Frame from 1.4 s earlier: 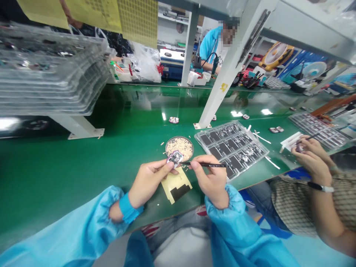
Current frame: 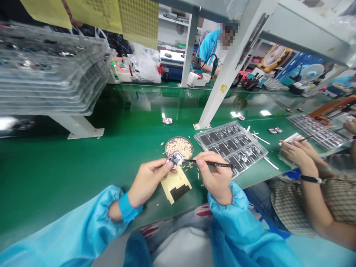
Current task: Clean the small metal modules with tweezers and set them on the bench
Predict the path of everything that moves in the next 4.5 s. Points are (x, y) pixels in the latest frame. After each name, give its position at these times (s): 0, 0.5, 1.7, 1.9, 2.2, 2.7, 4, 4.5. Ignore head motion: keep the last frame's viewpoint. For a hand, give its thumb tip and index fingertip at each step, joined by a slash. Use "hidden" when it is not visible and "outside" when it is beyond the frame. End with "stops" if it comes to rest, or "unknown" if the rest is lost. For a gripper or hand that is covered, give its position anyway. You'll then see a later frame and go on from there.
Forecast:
black tweezers: (209, 163) (204, 168) (200, 171) (199, 172) (197, 172) (194, 170) (187, 162) (185, 163)
small purple and silver module: (176, 159) (174, 165) (172, 170) stops
left hand: (175, 163)/(176, 169) (177, 166)/(179, 163) (175, 164)/(182, 166) (175, 165)/(182, 167) (175, 165)/(181, 167) (174, 166)/(181, 167) (179, 171)/(183, 166) (178, 170)/(183, 162)
right hand: (199, 161)/(199, 162) (190, 169)/(189, 169) (192, 172)/(191, 171) (188, 175)/(188, 173) (187, 173)/(186, 173) (187, 167)/(191, 170) (175, 168)/(180, 172) (174, 168)/(179, 170)

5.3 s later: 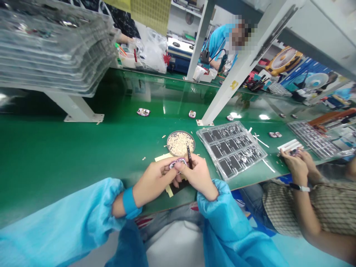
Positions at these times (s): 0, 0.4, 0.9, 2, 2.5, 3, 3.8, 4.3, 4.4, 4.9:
black tweezers: (190, 157) (193, 157) (183, 163) (200, 151) (200, 159) (201, 160) (208, 158) (208, 164) (207, 163) (204, 164)
small purple and silver module: (177, 164) (178, 167) (178, 167) (179, 161) (170, 154) (150, 110) (134, 117) stops
small purple and silver module: (144, 112) (144, 112) (144, 112) (144, 112) (144, 112) (144, 112) (122, 117) (108, 213) (106, 226) (106, 259)
left hand: (182, 166)/(186, 161) (179, 168)/(182, 167) (179, 168)/(179, 172) (173, 157)/(179, 163) (172, 154)/(172, 155) (147, 111)/(143, 111) (128, 111)/(119, 107) (128, 145)/(117, 138) (127, 149)/(117, 141) (129, 157)/(122, 148)
right hand: (176, 162)/(182, 167) (182, 163)/(181, 161) (182, 168)/(178, 166) (194, 151)/(194, 154) (194, 158)/(195, 163) (195, 159)/(196, 164) (203, 157)/(198, 162) (202, 163)/(197, 162) (201, 162)/(197, 163) (197, 164)/(199, 168)

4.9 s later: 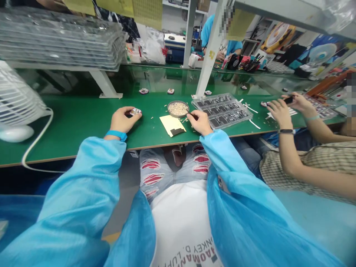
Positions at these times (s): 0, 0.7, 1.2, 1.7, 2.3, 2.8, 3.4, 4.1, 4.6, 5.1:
black tweezers: (193, 116) (194, 109) (189, 116) (189, 116) (194, 110) (191, 117) (192, 116) (193, 114) (217, 96) (218, 96)
small purple and silver module: (135, 112) (156, 99) (171, 111) (171, 113) (172, 113) (172, 113) (172, 112) (172, 108) (172, 106) (174, 100)
left hand: (141, 115)/(136, 110) (162, 116)/(162, 118) (175, 124)/(175, 124) (175, 125)/(176, 125) (175, 125)/(176, 125) (175, 124)/(177, 124) (174, 122)/(177, 124) (171, 120)/(172, 122) (173, 120)/(170, 122) (172, 115)/(174, 119)
right hand: (187, 115)/(190, 120) (187, 112)/(188, 114) (185, 118)/(184, 118) (184, 119)/(184, 120) (188, 114)/(188, 114) (184, 121)/(182, 116) (184, 121)/(184, 117) (189, 119)/(189, 121) (214, 98)/(216, 99) (215, 101)/(216, 99)

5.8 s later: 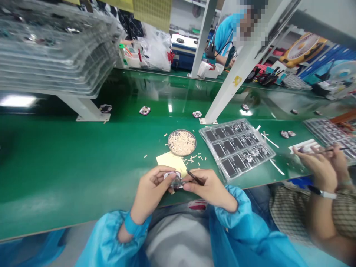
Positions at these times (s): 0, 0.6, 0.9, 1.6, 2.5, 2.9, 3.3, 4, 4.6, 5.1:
black tweezers: (195, 177) (194, 171) (193, 170) (193, 170) (194, 167) (192, 168) (198, 166) (183, 172) (198, 145) (204, 157)
small purple and silver module: (173, 179) (178, 175) (178, 176) (178, 177) (181, 176) (179, 175) (176, 175) (171, 178) (143, 107) (143, 107)
small purple and silver module: (145, 111) (145, 111) (145, 111) (145, 111) (145, 111) (145, 111) (145, 111) (145, 111) (141, 115) (139, 120)
small black screen component: (180, 182) (178, 176) (177, 177) (177, 177) (181, 176) (179, 174) (176, 175) hidden hidden hidden
left hand: (177, 174)/(176, 172) (176, 180)/(178, 167) (179, 182)/(177, 168) (180, 183)/(178, 168) (180, 180)/(181, 167) (178, 177)/(179, 169) (174, 177)/(177, 170) (172, 177)/(178, 171) unknown
right hand: (181, 188)/(182, 185) (182, 177)/(185, 182) (182, 178)/(186, 184) (181, 178)/(184, 171) (177, 177)/(184, 176) (175, 175)/(180, 167) (188, 169)/(187, 168) (180, 174)/(177, 174) (194, 145)/(192, 148) (197, 159)/(197, 160)

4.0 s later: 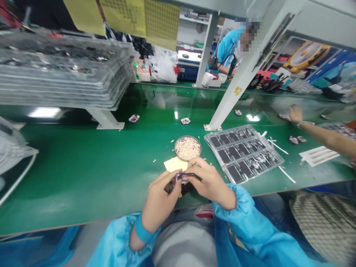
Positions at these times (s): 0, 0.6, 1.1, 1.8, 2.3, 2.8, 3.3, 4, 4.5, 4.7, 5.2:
black tweezers: (189, 175) (203, 150) (209, 161) (198, 168) (193, 168) (194, 172) (194, 171) (196, 174) (194, 183) (195, 182) (195, 178)
small purple and silver module: (178, 179) (125, 117) stops
small purple and silver module: (134, 119) (143, 123) (150, 127) (171, 178) stops
right hand: (186, 177)/(183, 177) (199, 150)/(198, 153) (203, 163)/(202, 165) (186, 174)/(187, 174) (183, 174)/(185, 174) (183, 177)/(185, 176) (183, 176)/(185, 176) (184, 178)/(187, 175) (181, 185)/(180, 182) (183, 184)/(182, 181) (182, 186)/(185, 180)

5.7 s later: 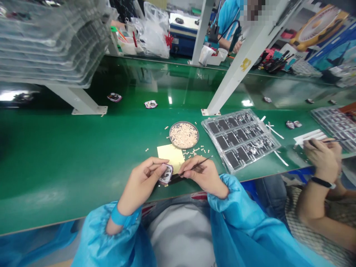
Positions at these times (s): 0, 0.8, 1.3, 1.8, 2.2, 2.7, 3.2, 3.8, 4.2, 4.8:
black tweezers: (195, 166) (247, 114) (244, 121) (199, 171) (192, 169) (193, 167) (194, 165) (195, 162) (195, 162) (190, 165)
small purple and silver module: (166, 174) (168, 174) (169, 172) (169, 170) (173, 169) (175, 168) (176, 169) (177, 169) (178, 170) (178, 173)
small black screen component: hidden hidden hidden (180, 177) (173, 171) (175, 168) (176, 169) (177, 170) (178, 171) (178, 174)
left hand: (170, 165)/(169, 163) (177, 173)/(170, 167) (172, 165)/(170, 161) (174, 168)/(172, 164) (167, 163)/(172, 160) (176, 175)/(174, 159) (177, 174)/(174, 160) (180, 176)/(178, 162) (179, 176)/(178, 164) (179, 175)/(182, 164)
right hand: (184, 175)/(188, 171) (242, 117)/(244, 113) (234, 122)/(237, 120) (185, 177)/(186, 177) (179, 170)/(181, 177) (181, 166)/(184, 175) (181, 167)/(186, 173) (181, 171)/(183, 163) (180, 173)/(183, 164) (176, 174)/(179, 170)

